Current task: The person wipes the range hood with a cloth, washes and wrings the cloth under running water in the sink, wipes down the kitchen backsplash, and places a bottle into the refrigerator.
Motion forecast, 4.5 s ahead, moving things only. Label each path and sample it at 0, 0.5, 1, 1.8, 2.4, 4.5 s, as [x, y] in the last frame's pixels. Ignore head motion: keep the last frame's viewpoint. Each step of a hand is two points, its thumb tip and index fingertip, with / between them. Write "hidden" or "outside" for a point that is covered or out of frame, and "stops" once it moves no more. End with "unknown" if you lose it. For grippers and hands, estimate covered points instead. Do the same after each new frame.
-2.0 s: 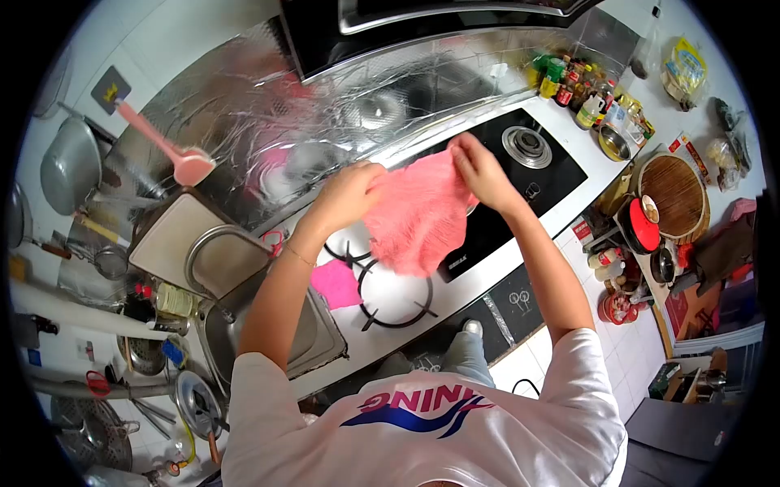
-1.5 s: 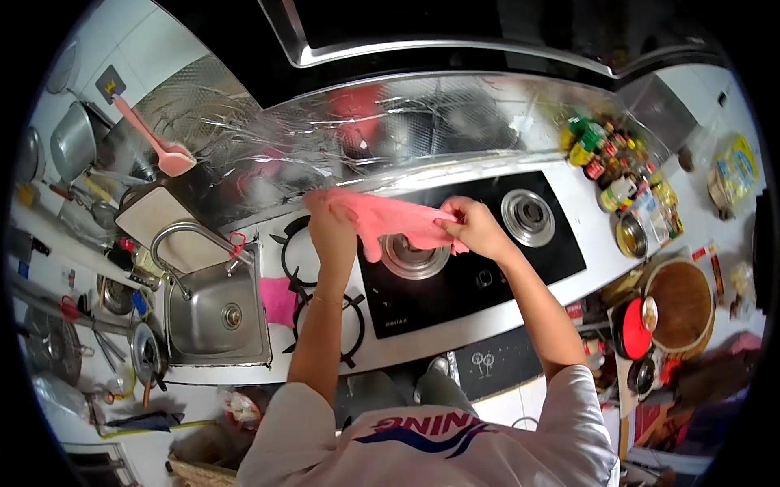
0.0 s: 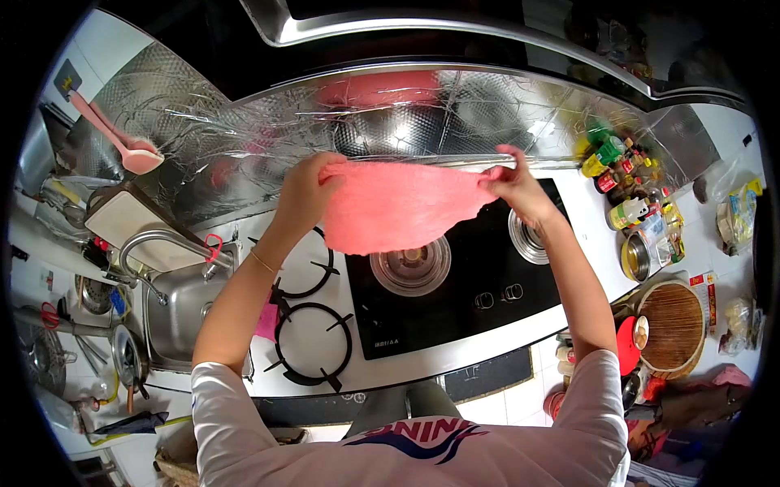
coral pink cleaning cloth: [400, 203] [402, 191] [421, 206] [338, 109] [386, 106] [577, 117]
left hand: [340, 180]/[338, 165] [348, 153]/[345, 168] [399, 165]/[402, 128] [356, 106]/[343, 81] [414, 123]/[418, 91] [584, 139]/[591, 125]
right hand: [486, 187]/[488, 158] [463, 163]/[463, 173] [439, 181]/[437, 161] [387, 126]/[379, 126] [465, 145]/[455, 148] [588, 201]/[585, 198]

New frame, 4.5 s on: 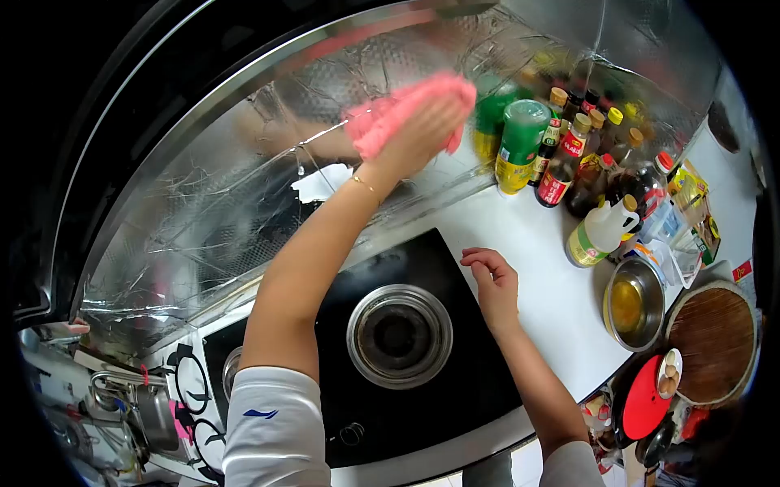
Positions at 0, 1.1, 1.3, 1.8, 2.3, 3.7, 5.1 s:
coral pink cleaning cloth: [408, 112] [453, 52] [441, 134] [466, 66] [409, 192] [496, 39] [248, 166]
left hand: [441, 142]/[450, 106] [488, 67]/[498, 29] [470, 146]/[484, 120] [488, 83]/[510, 51] [428, 210]/[448, 196] [283, 357]/[281, 343] [233, 396]/[234, 387]
right hand: [476, 265]/[467, 264] [522, 289]/[512, 285] [524, 294]/[516, 290] [530, 297]/[519, 293] [533, 334]/[523, 330] [475, 27]/[501, 23] [251, 189]/[224, 164]

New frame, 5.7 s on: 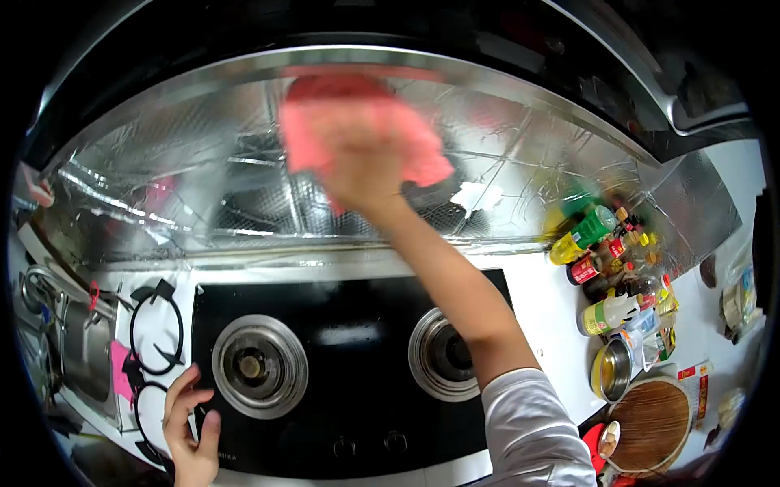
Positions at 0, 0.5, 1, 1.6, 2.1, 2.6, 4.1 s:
coral pink cleaning cloth: [360, 141] [330, 133] [302, 118] [180, 165] [222, 218] [275, 244] [371, 222]
left hand: [218, 418]/[210, 402] [172, 417]/[168, 400] [141, 411]/[136, 394] [112, 369]/[105, 353] [115, 363]/[110, 350] [147, 356]/[145, 343] [187, 348]/[186, 334]
right hand: [338, 156]/[329, 125] [302, 163]/[281, 112] [279, 152]/[248, 102] [191, 196]/[153, 181] [233, 228]/[199, 223] [282, 266]/[253, 251] [371, 235]/[338, 222]

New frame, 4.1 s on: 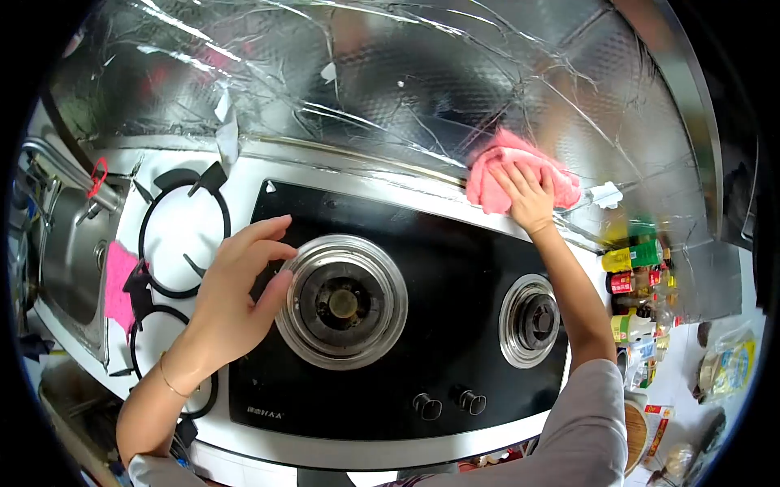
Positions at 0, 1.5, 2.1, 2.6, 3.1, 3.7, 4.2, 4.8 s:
coral pink cleaning cloth: [519, 177] [598, 202] [634, 225] [649, 226] [598, 235] [570, 223] [510, 195] [345, 148]
left hand: [285, 279]/[290, 256] [495, 267]/[499, 255] [553, 272]/[546, 264] [568, 273]/[558, 262] [526, 292]/[516, 280] [519, 283]/[524, 265] [418, 243]/[426, 220] [257, 220]/[263, 196]
right hand: [505, 188]/[489, 163] [578, 205]/[597, 187] [629, 221]/[638, 214] [650, 217]/[649, 213] [600, 228]/[598, 230] [568, 218]/[580, 229] [495, 190]/[519, 197] [311, 159]/[345, 148]

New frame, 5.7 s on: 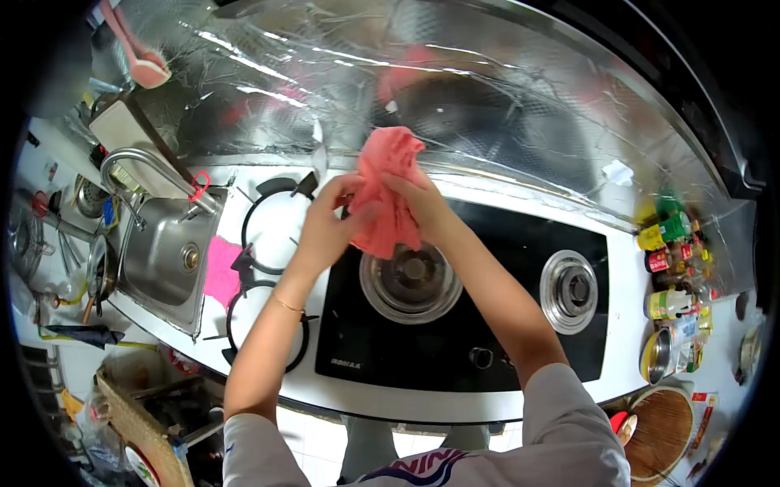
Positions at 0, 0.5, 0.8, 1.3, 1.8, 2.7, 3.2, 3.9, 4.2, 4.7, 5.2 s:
coral pink cleaning cloth: [386, 190] [599, 256] [624, 280] [614, 250] [581, 261] [567, 274] [605, 242] [519, 264] [517, 261] [500, 211] [316, 44]
left hand: [373, 207]/[365, 182] [589, 237]/[586, 233] [646, 227]/[642, 222] [640, 212]/[637, 202] [559, 165]/[555, 163] [582, 223]/[581, 208] [608, 203]/[606, 182] [509, 239]/[513, 223] [509, 303]/[536, 266] [487, 189]/[500, 180] [367, 20]/[315, 14]
right hand: [387, 177]/[380, 154] [617, 237]/[623, 207] [652, 251]/[650, 253] [634, 261]/[638, 246] [644, 246]/[645, 249] [594, 237]/[586, 224] [652, 237]/[648, 220] [558, 247]/[558, 232] [558, 283]/[555, 271] [570, 282]/[564, 275] [571, 310]/[563, 306]

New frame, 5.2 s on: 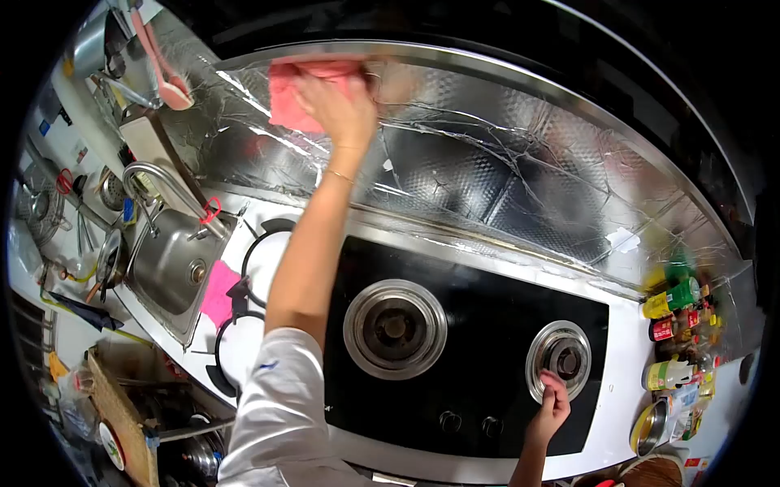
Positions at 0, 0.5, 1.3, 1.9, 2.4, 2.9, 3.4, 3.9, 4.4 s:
coral pink cleaning cloth: [314, 97] [418, 106] [661, 205] [690, 227] [669, 260] [679, 252] [619, 276] [635, 283] [518, 243]
left hand: [363, 76]/[317, 66] [435, 128]/[436, 105] [658, 241]/[676, 226] [682, 247]/[699, 231] [659, 276]/[678, 275] [674, 271]/[691, 263] [617, 293]/[630, 286] [638, 286]/[652, 288] [506, 255]/[532, 256]
right hand: [550, 386]/[543, 380] [525, 382]/[520, 375] [598, 418]/[593, 414] [617, 418]/[616, 412] [623, 390]/[624, 383] [622, 377]/[628, 365] stops

